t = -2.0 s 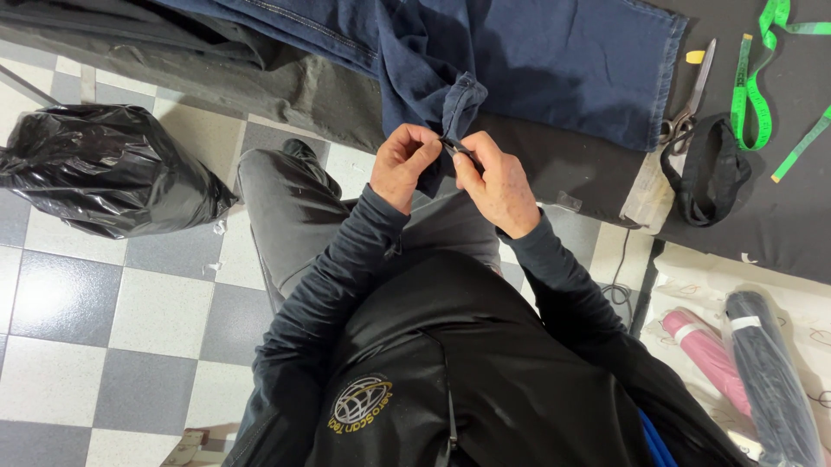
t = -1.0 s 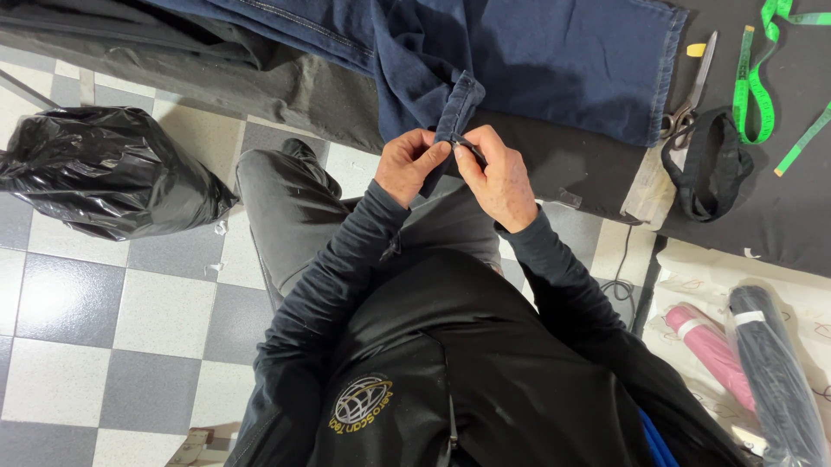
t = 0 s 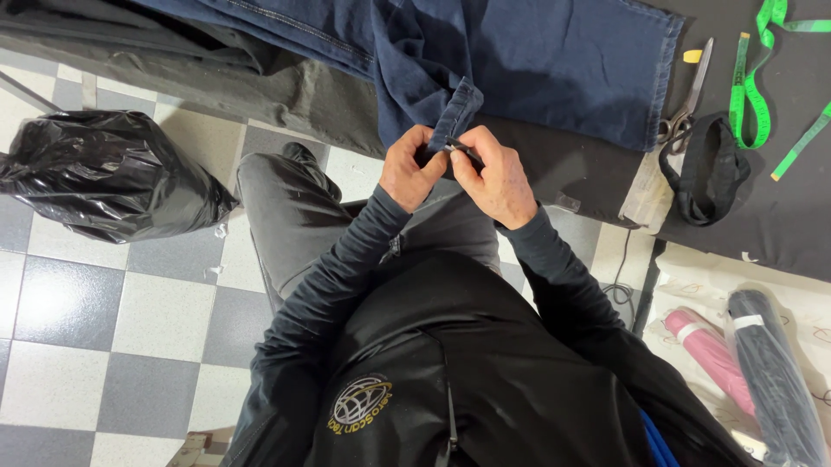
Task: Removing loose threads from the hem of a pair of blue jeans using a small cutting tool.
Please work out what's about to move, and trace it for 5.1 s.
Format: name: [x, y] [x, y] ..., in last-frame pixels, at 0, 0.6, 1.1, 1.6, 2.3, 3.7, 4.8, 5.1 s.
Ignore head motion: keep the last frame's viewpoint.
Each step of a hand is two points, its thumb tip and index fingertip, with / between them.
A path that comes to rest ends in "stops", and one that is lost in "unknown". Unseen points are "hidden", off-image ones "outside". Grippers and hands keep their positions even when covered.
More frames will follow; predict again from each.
small black thread snips: [465, 152] [460, 159] [468, 151] [470, 152] [468, 149] [477, 146] [482, 156] [474, 156]
left hand: [445, 154]/[442, 148] [445, 159]/[439, 146] [443, 147]/[446, 146] [449, 153]/[447, 153] [440, 137]/[445, 141] [452, 155]/[453, 151] [459, 157]/[457, 156] [455, 165]/[452, 163]
right hand: [455, 153]/[462, 146] [453, 163]/[459, 159] [459, 155]/[464, 154] [460, 155]/[466, 156] [460, 152]/[468, 146] [464, 145]/[472, 141] [474, 159]/[480, 157] [465, 158]/[470, 157]

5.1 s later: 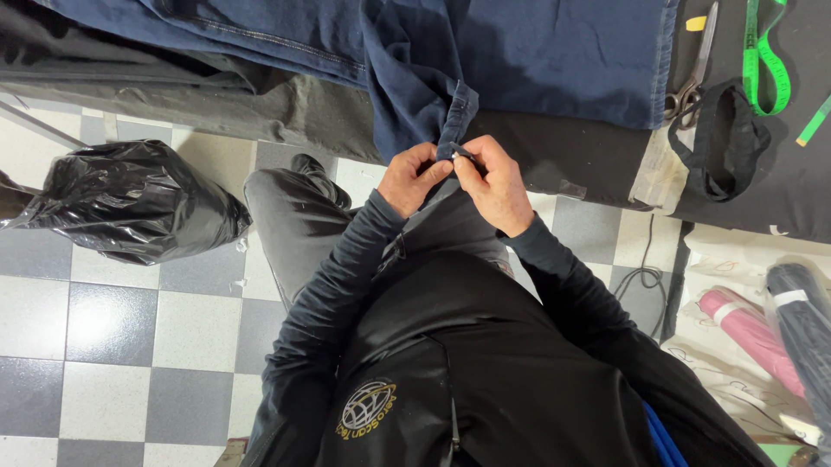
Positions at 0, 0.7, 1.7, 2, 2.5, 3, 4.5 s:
blue jeans: [425, 69] [424, 68] [423, 69] [416, 68] [410, 57] [412, 70] [415, 67]
small black thread snips: [466, 156] [478, 152] [471, 155] [485, 104] [435, 38] [448, 137] [449, 145]
left hand: [451, 165]/[448, 163] [451, 146]/[455, 149] [426, 150]/[432, 143] [403, 150]/[409, 142] [418, 155]/[419, 152] [410, 133]/[425, 137] [430, 148]/[429, 153]
right hand: [457, 159]/[463, 157] [472, 156]/[480, 152] [470, 160]/[473, 158] [487, 98]/[478, 99] [435, 36]/[430, 37] [443, 140]/[449, 138] [436, 148]/[444, 142]

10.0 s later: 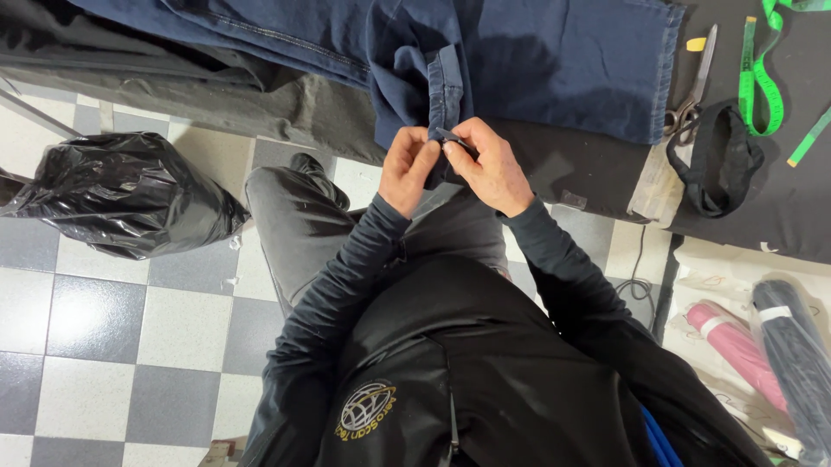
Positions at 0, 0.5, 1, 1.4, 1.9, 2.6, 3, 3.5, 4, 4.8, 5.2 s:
blue jeans: [430, 73] [431, 69] [431, 72] [429, 66] [428, 69] [430, 69] [429, 69] [430, 71] [430, 68] [439, 56] [433, 70]
left hand: [434, 144]/[436, 144] [439, 144]/[442, 144] [440, 154]/[439, 159] [443, 153]/[433, 148] [443, 154]/[429, 146] [430, 138]/[434, 138] [438, 144]/[439, 145] [440, 151]/[437, 148] [446, 147]/[430, 138] [412, 139]/[409, 122] [412, 141]/[407, 132]
right hand: [448, 145]/[454, 143] [458, 147]/[465, 144] [452, 151]/[459, 147] [447, 139]/[455, 137] [447, 152]/[452, 146] [449, 140]/[457, 137] [449, 141]/[458, 141] [447, 139]/[453, 139] [445, 148]/[453, 141] [470, 156]/[467, 153] [484, 138]/[447, 149]

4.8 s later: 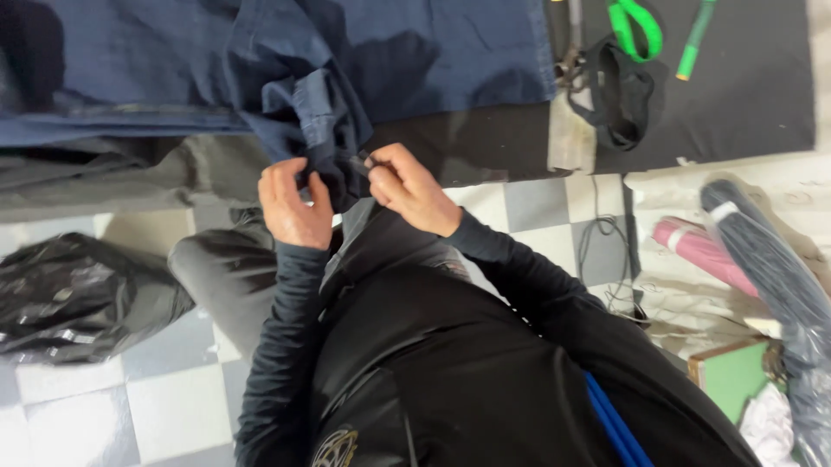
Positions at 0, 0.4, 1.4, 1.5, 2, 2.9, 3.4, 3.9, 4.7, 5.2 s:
blue jeans: [308, 88] [298, 108] [289, 109] [289, 109] [289, 110] [289, 110] [292, 111] [295, 110] [289, 111] [300, 105]
small black thread snips: [370, 162] [361, 173] [327, 186] [329, 188] [346, 194] [338, 191] [359, 203] [361, 203] [356, 188] [343, 187]
left hand: [313, 175]/[302, 160] [306, 181]/[295, 175] [325, 188]/[324, 183] [327, 188]/[326, 184] [333, 191]/[335, 187] [331, 188]/[331, 186] [340, 194]/[337, 191] [343, 194]/[342, 193] [322, 189]/[310, 181] [314, 176]/[309, 170]
right hand: [373, 175]/[370, 172] [376, 156]/[346, 176] [334, 191]/[319, 179] [337, 189]/[321, 179] [352, 175]/[349, 200] [348, 183]/[346, 200] [357, 174]/[351, 212] [356, 182]/[360, 211] [361, 170]/[347, 200] [344, 168]/[329, 193]

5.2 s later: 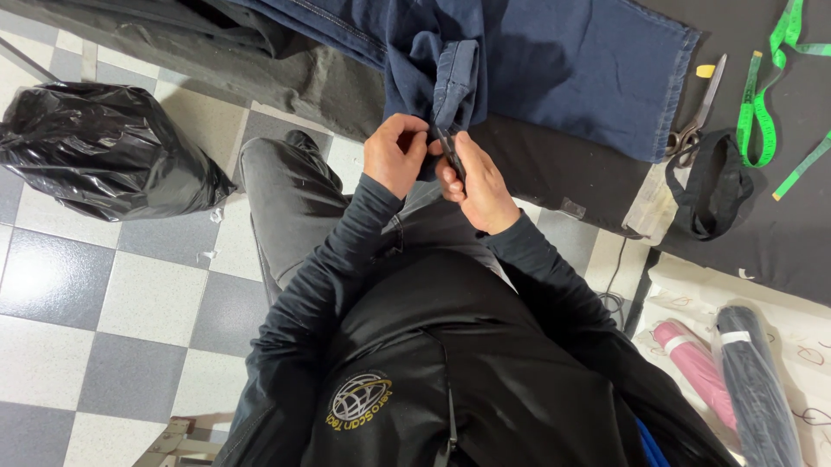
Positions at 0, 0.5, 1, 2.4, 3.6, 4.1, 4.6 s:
small black thread snips: [451, 153] [472, 136] [479, 141] [468, 164] [469, 167] [462, 147] [461, 149]
left hand: [421, 133]/[420, 125] [437, 134]/[440, 127] [447, 134]/[443, 128] [454, 147]/[452, 145] [456, 155]/[453, 150] [444, 141]/[444, 141] [444, 142]/[443, 142]
right hand: [462, 136]/[434, 153] [446, 137]/[458, 138] [458, 135]/[473, 136] [477, 149]/[460, 166] [487, 152]/[464, 163] [481, 158]/[477, 154] [478, 159]/[476, 152]

